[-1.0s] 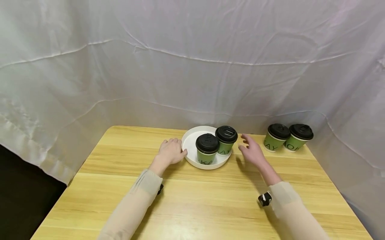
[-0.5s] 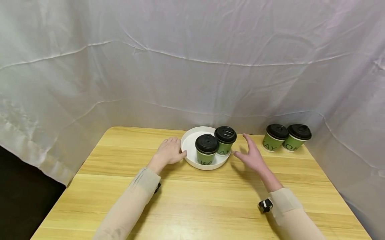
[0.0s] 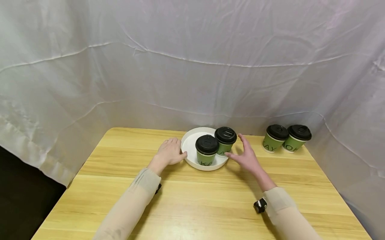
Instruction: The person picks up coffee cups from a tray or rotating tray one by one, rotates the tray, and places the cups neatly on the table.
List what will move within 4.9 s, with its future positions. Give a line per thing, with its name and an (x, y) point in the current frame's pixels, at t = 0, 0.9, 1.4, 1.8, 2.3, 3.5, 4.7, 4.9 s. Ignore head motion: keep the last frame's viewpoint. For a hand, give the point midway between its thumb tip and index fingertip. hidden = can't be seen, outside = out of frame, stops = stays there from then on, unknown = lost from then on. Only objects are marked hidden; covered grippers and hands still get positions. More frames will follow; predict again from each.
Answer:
green coffee cup with black lid: (224, 141) (224, 141) (224, 141) (224, 140) (226, 139) (239, 135) (252, 140) (255, 142)
right hand: (234, 143) (225, 141) (225, 143) (225, 142) (226, 140) (238, 136) (252, 141) (255, 142)

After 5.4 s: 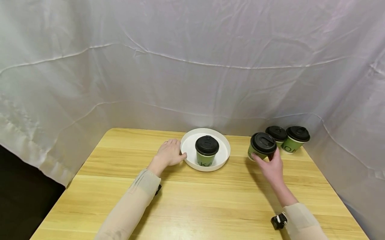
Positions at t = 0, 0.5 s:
right hand: (261, 148) (268, 151)

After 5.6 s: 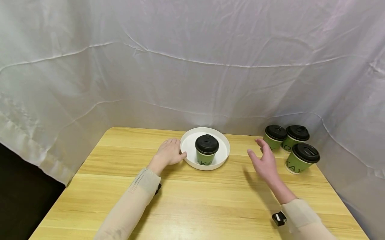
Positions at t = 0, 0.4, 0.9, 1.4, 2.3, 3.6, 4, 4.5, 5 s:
green coffee cup with black lid: (206, 150) (206, 150) (206, 150) (206, 150) (213, 150) (218, 147) (220, 145) stops
right hand: (254, 144) (243, 146) (232, 152) (229, 153) (230, 149) (231, 153) (232, 148) (233, 144) (244, 139)

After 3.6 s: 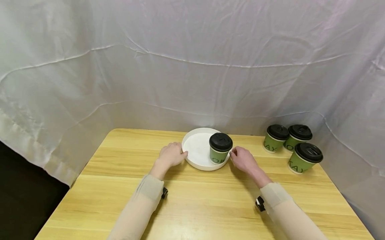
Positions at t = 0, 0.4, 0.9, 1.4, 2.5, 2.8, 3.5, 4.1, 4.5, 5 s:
right hand: (233, 153) (234, 148) (235, 145) (245, 139) (234, 141) (230, 142) (224, 142) stops

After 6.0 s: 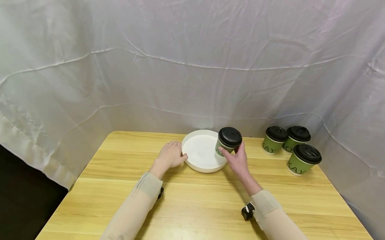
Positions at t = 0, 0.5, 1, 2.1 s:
green coffee cup with black lid: (228, 142) (233, 140) (240, 141) (248, 145)
right hand: (228, 142) (233, 141) (240, 141) (249, 144)

